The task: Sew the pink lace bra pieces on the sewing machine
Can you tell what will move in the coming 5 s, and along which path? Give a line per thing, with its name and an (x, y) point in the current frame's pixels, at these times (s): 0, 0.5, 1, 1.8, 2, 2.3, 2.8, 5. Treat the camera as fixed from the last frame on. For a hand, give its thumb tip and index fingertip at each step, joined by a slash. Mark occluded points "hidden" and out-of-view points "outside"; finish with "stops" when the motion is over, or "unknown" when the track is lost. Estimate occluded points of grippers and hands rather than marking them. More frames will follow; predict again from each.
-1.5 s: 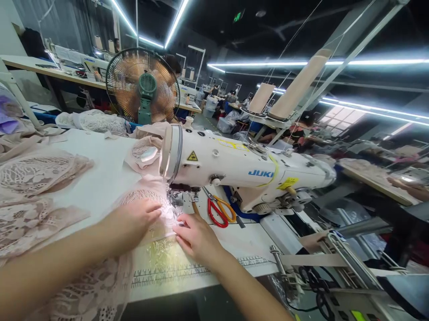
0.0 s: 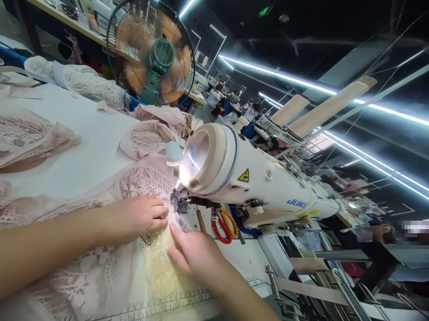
pink lace bra piece: (117, 210) (116, 201) (113, 201) (122, 185) (124, 210) (136, 223) (135, 218) (140, 203)
left hand: (154, 224)/(167, 228) (156, 212)/(166, 218) (156, 203)/(166, 207) (137, 206)/(135, 215) (153, 199)/(145, 205) (161, 199)/(148, 201) (139, 213)/(163, 202) unknown
right hand: (171, 250)/(169, 224) (166, 248)/(171, 218) (168, 250)/(171, 222) (169, 259)/(168, 232) (155, 277)/(157, 239) (137, 262)/(136, 260) (167, 256)/(163, 230) (177, 240)/(171, 215)

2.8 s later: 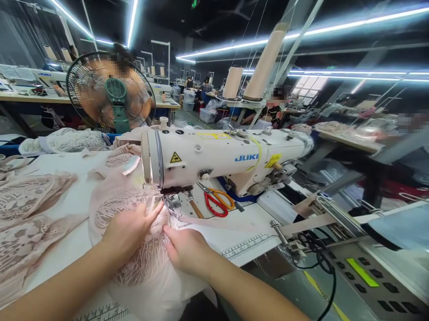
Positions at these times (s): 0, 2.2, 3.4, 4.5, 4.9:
pink lace bra piece: (134, 227) (137, 216) (146, 213) (149, 204) (149, 203)
right hand: (168, 246)/(164, 229) (176, 232)/(169, 216) (182, 236)/(172, 226) (184, 244)/(169, 216) (183, 240)/(175, 228)

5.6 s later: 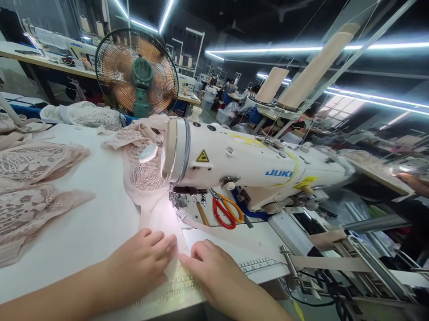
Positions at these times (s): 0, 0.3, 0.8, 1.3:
pink lace bra piece: (144, 174) (143, 169) (142, 163) (139, 156)
left hand: (166, 271)/(176, 254) (163, 257)/(175, 241) (161, 230)/(170, 223) (156, 212)/(169, 212)
right hand: (197, 273)/(184, 268) (193, 261)/(178, 250) (186, 247)/(172, 226) (185, 239)/(172, 211)

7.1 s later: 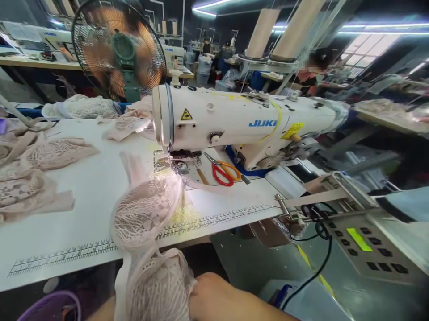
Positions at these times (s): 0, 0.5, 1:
pink lace bra piece: (149, 245) (150, 254) (160, 247)
right hand: outside (190, 253)/(196, 254) (169, 229)/(183, 234)

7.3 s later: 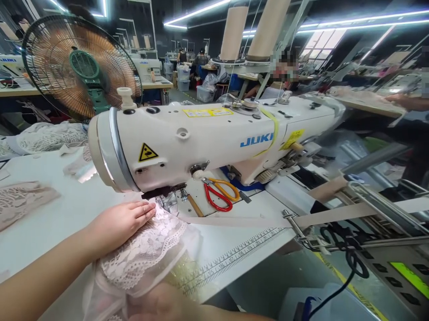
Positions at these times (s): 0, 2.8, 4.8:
pink lace bra piece: (141, 259) (120, 272) (121, 261)
left hand: (140, 217)/(157, 212) (146, 246)/(155, 226) (144, 215)/(156, 214)
right hand: outside (174, 236)/(175, 242) (169, 237)/(158, 229)

